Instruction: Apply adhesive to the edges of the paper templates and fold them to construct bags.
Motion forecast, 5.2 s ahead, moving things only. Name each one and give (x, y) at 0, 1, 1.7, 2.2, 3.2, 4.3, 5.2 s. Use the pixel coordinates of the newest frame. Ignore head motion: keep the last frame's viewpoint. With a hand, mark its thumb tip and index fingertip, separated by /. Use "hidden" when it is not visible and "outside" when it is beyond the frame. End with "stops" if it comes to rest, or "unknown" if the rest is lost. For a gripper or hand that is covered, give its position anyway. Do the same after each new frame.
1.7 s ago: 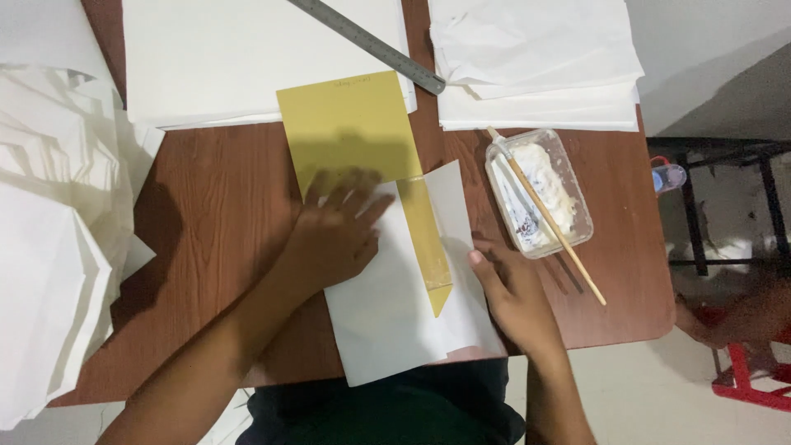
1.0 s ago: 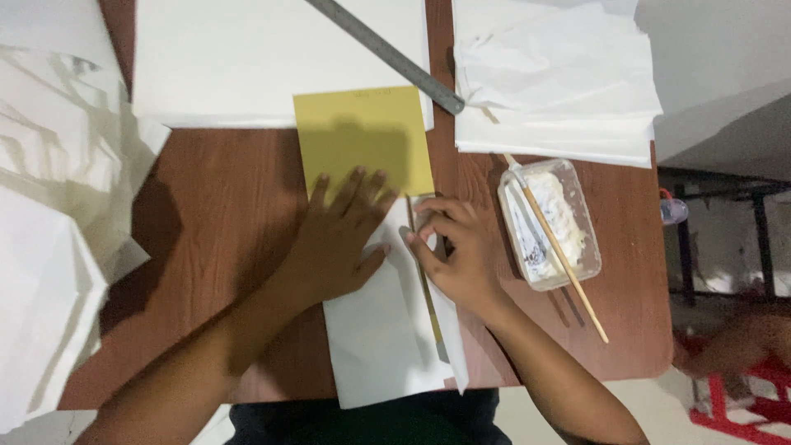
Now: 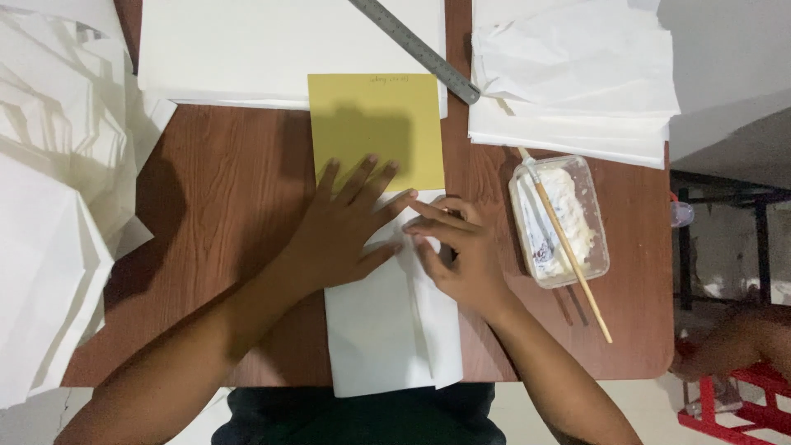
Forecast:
white paper sheet folded around a template: (389, 294) (385, 291) (382, 288) (382, 297) (385, 304) (391, 315) (416, 303)
long wooden glue brush: (566, 246) (566, 246) (566, 246) (566, 246) (566, 246) (584, 239) (669, 208)
left hand: (399, 244)/(413, 189) (394, 270)/(404, 208) (394, 262)/(404, 203) (392, 257)/(400, 207) (394, 264)/(391, 196) (418, 275)/(422, 244) (554, 237)/(559, 164)
right hand: (421, 231)/(413, 237) (409, 252)/(405, 205) (374, 378)/(399, 306) (436, 316)/(429, 270) (409, 396)/(413, 369) (591, 217)/(575, 195) (624, 194)/(603, 198)

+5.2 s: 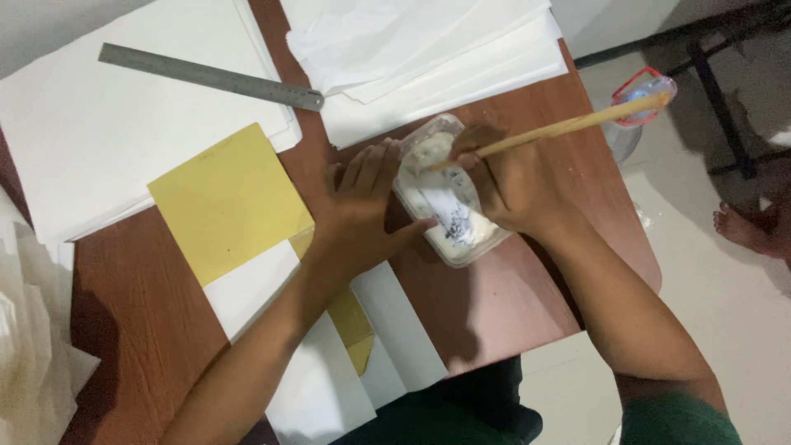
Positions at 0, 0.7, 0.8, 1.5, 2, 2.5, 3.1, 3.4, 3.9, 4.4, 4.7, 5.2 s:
white paper sheet folded around a template: (331, 346) (331, 346) (331, 346) (331, 346) (331, 346) (331, 346) (331, 346) (331, 346) (331, 346) (331, 346) (331, 346) (314, 341)
long wooden glue brush: (544, 132) (531, 114) (531, 109) (535, 100) (510, 109) (542, 112) (472, 127) (552, 107) (538, 150) (585, 220) (583, 174) (407, 169)
clear plastic tub of white glue: (452, 192) (451, 188) (451, 189) (450, 188) (455, 194) (453, 197) (453, 199) (452, 198) (446, 229) (440, 232) (442, 235) (445, 228)
left hand: (436, 217)/(397, 146) (438, 222)/(391, 142) (438, 222)/(391, 142) (438, 229)/(394, 141) (437, 239)/(399, 146) (433, 244)/(400, 146) (432, 243)/(401, 149) (431, 240)/(402, 148) (420, 269)/(398, 169) (428, 270)/(399, 171) (392, 225)/(351, 142) (326, 365)/(290, 303)
right hand: (466, 150)/(459, 158) (462, 161)/(461, 175) (463, 161)/(461, 179) (473, 153)/(459, 165) (468, 143)/(457, 163) (473, 143)/(455, 153) (463, 152)/(462, 179) (477, 140)/(459, 158) (456, 172)/(446, 181) (471, 204)/(461, 210) (554, 167)/(553, 165) (355, 225)/(358, 235)

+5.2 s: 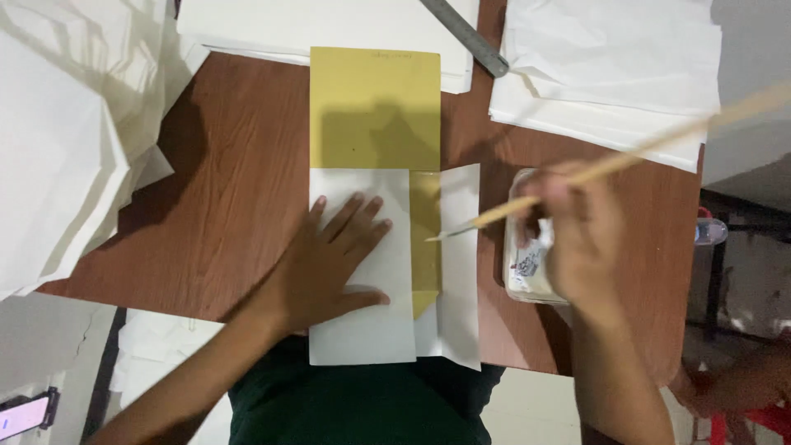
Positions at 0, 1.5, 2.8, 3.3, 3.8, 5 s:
long wooden glue brush: (606, 166) (470, 231) (493, 280) (488, 179) (520, 216) (501, 166)
left hand: (387, 293)/(386, 221) (390, 294)/(385, 219) (389, 289)/(386, 214) (390, 291)/(386, 213) (390, 293)/(386, 214) (401, 284)/(389, 182)
right hand: (557, 184)/(533, 195) (406, 243)/(418, 260) (406, 250)/(419, 262) (426, 224)/(424, 237) (431, 204)/(431, 211) (437, 211)/(435, 227)

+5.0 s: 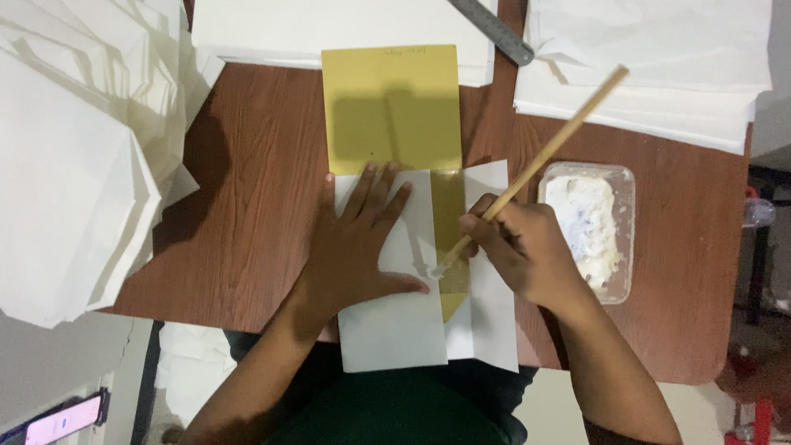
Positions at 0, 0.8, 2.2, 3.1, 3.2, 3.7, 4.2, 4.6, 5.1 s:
white paper sheet folded around a template: (420, 269) (418, 270) (419, 270) (421, 272) (421, 270) (421, 272) (421, 273) (424, 272) (410, 290)
yellow cardboard template: (394, 133) (394, 133) (394, 133) (394, 133) (394, 133) (394, 133) (394, 133) (394, 133) (384, 147)
long wooden glue brush: (531, 171) (542, 261) (550, 216) (545, 284) (526, 275) (545, 231) (562, 255) (637, 223) (752, 184)
left hand: (429, 291)/(411, 188) (429, 294)/(404, 181) (429, 292)/(408, 184) (428, 293)/(405, 182) (429, 295)/(405, 183) (430, 293)/(406, 183) (430, 293)/(406, 184) (424, 263)/(404, 188) (397, 246)/(392, 201)
right hand: (465, 220)/(463, 236) (458, 211)/(452, 204) (458, 194)/(460, 208) (460, 225)/(459, 243) (451, 224)/(451, 245) (452, 237)/(460, 259) (470, 223)/(466, 242) (534, 208)/(508, 227) (696, 153)/(690, 157)

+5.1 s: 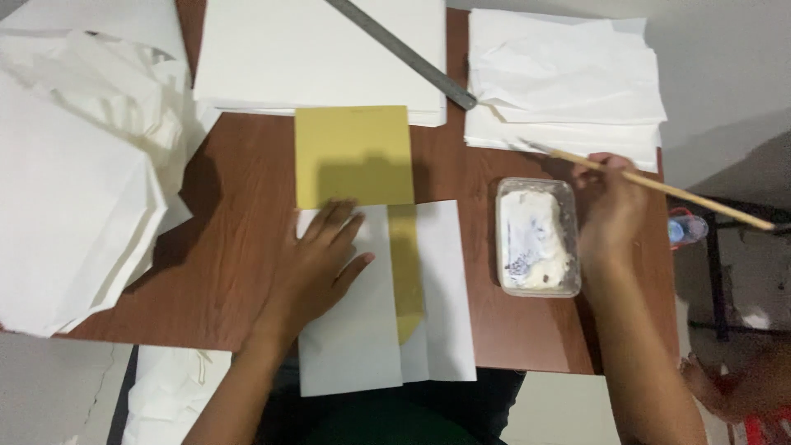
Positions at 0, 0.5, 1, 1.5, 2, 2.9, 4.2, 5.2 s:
long wooden glue brush: (645, 183) (632, 183) (590, 254) (630, 202) (625, 209) (624, 211) (607, 203) (602, 209)
clear plastic tub of white glue: (538, 237) (492, 234) stops
left hand: (369, 255)/(363, 217) (460, 276)/(457, 186) (467, 289)/(470, 176) stops
right hand: (603, 163)/(597, 165) (605, 164)/(573, 162) (515, 211)/(512, 222) (554, 206)/(541, 220) (551, 199)/(539, 205) (543, 196)/(532, 204) (529, 193)/(515, 206) (521, 197)/(516, 213)

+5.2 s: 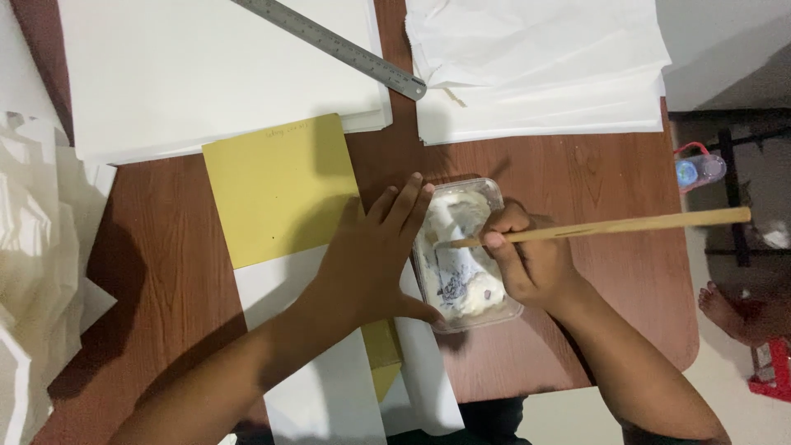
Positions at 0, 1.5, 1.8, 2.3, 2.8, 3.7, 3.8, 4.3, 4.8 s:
long wooden glue brush: (593, 229) (526, 194) (623, 255) (528, 184) (563, 165) (457, 217) (482, 271) (456, 419) (474, 334)
left hand: (441, 327)/(429, 191) (441, 324)/(429, 190) (443, 329)/(431, 190) (441, 325)/(430, 191) (450, 310)/(430, 191) (325, 371)/(297, 317) (326, 376)/(297, 319) (330, 375)/(302, 311) (329, 374)/(298, 313)
right hand: (489, 224)/(487, 238) (481, 242)/(486, 260) (512, 234)/(512, 244) (481, 232)/(481, 250) (523, 184)/(506, 207) (405, 258)/(399, 266) (388, 304)/(395, 310) (366, 380)/(381, 382) (381, 360)/(386, 360)

